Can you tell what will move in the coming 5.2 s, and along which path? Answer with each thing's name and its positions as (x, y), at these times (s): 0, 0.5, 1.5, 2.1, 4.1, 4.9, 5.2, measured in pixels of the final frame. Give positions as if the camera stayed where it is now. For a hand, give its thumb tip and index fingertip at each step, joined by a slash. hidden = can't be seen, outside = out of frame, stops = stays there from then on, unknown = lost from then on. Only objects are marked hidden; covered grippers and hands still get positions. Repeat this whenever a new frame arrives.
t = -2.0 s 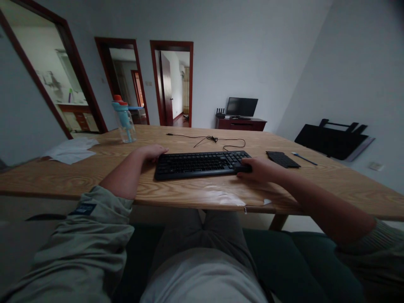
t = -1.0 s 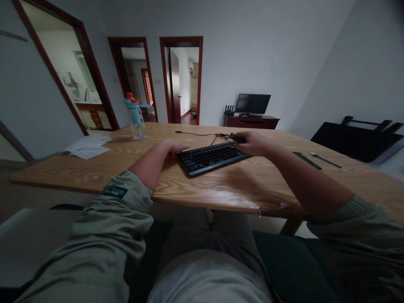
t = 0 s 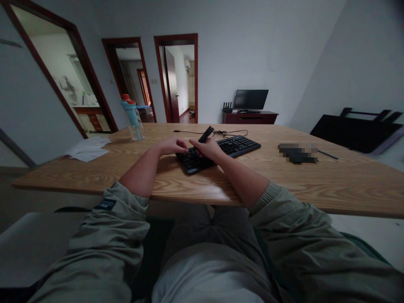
black keycap puller tool: (205, 137) (204, 137) (205, 139) (205, 138) (194, 135) (182, 135) (210, 134)
right hand: (189, 141)/(196, 149) (190, 140)/(197, 150) (191, 138)/(196, 149) (190, 139)/(195, 150) (183, 133)/(188, 143) (176, 136)/(179, 143) unknown

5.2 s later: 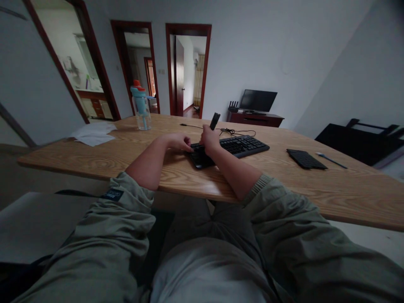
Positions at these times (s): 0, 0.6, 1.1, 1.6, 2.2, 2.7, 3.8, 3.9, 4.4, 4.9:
black keycap puller tool: (221, 129) (283, 132) (297, 135) (292, 137) (288, 138) (284, 139) (286, 149) (300, 143) (334, 162) (329, 165)
small black keycap: hidden (272, 153) (281, 158) (281, 158) (281, 158) (281, 158) (288, 153) (291, 154) (310, 162) (327, 169)

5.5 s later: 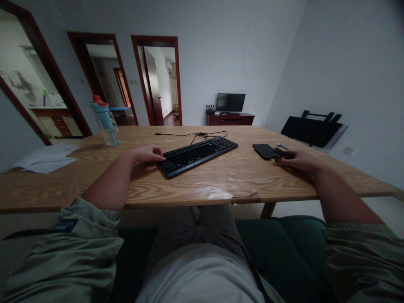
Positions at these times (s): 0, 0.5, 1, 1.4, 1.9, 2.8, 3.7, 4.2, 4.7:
black wired keyboard: (199, 155) (199, 155) (199, 155) (199, 155) (199, 155) (199, 155) (198, 157) (193, 162) (193, 162)
black keycap puller tool: (284, 154) (284, 153) (282, 154) (281, 154) (280, 154) (252, 137) (235, 141) (233, 147) (233, 145)
left hand: (167, 162)/(161, 159) (167, 162)/(161, 159) (166, 162)/(161, 159) (167, 162)/(161, 159) (167, 162)/(162, 159) (169, 158)/(162, 158) (166, 151)/(157, 157) (157, 152)/(152, 156) unknown
right hand: (277, 161)/(277, 159) (277, 160)/(277, 157) (276, 159)/(276, 155) (276, 159)/(274, 155) (274, 159)/(274, 155) (247, 143)/(247, 140) (231, 145)/(239, 146) (232, 152)/(239, 156) (230, 152)/(238, 153)

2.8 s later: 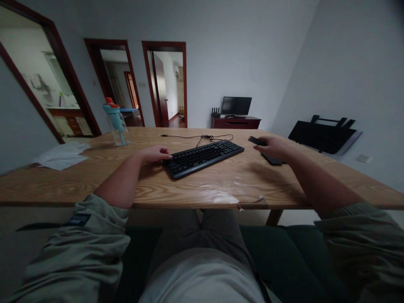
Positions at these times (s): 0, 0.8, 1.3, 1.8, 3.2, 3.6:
black wired keyboard: (205, 157) (203, 159) (198, 164) stops
black keycap puller tool: (258, 141) (241, 145) (239, 150) (239, 149) (232, 141) (226, 138)
left hand: (174, 160)/(168, 159) (172, 152)/(163, 158) (163, 153)/(158, 157) unknown
right hand: (253, 147)/(254, 144) (237, 149)/(245, 150) (238, 155)/(244, 160) (235, 155)/(243, 156) (230, 145)/(230, 145) (213, 138)/(216, 147)

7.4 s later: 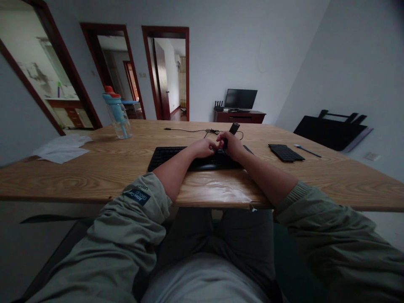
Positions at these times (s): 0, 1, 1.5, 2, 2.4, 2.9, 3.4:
black keycap puller tool: (230, 135) (230, 131) (227, 129) (238, 132) (238, 134) (234, 135) (234, 135)
right hand: (220, 133)/(220, 140) (216, 130)/(220, 138) (216, 129)/(220, 136) (231, 123)/(229, 137) (231, 125)/(226, 138) (224, 134)/(224, 141) (226, 139)/(224, 143)

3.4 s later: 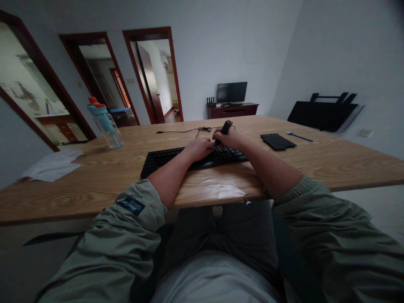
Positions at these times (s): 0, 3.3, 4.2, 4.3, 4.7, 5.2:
black keycap puller tool: (223, 131) (205, 129) (226, 122) (225, 123) (227, 124) (248, 110)
left hand: (212, 150)/(215, 151) (204, 155)/(207, 149) (212, 148)/(210, 142) (211, 146)/(208, 144) (209, 142)/(208, 142) (192, 139)/(193, 138)
right hand: (216, 136)/(215, 140) (200, 132)/(199, 139) (214, 115)/(214, 125) (214, 114)/(213, 125) (217, 111)/(212, 127) (235, 118)/(233, 117)

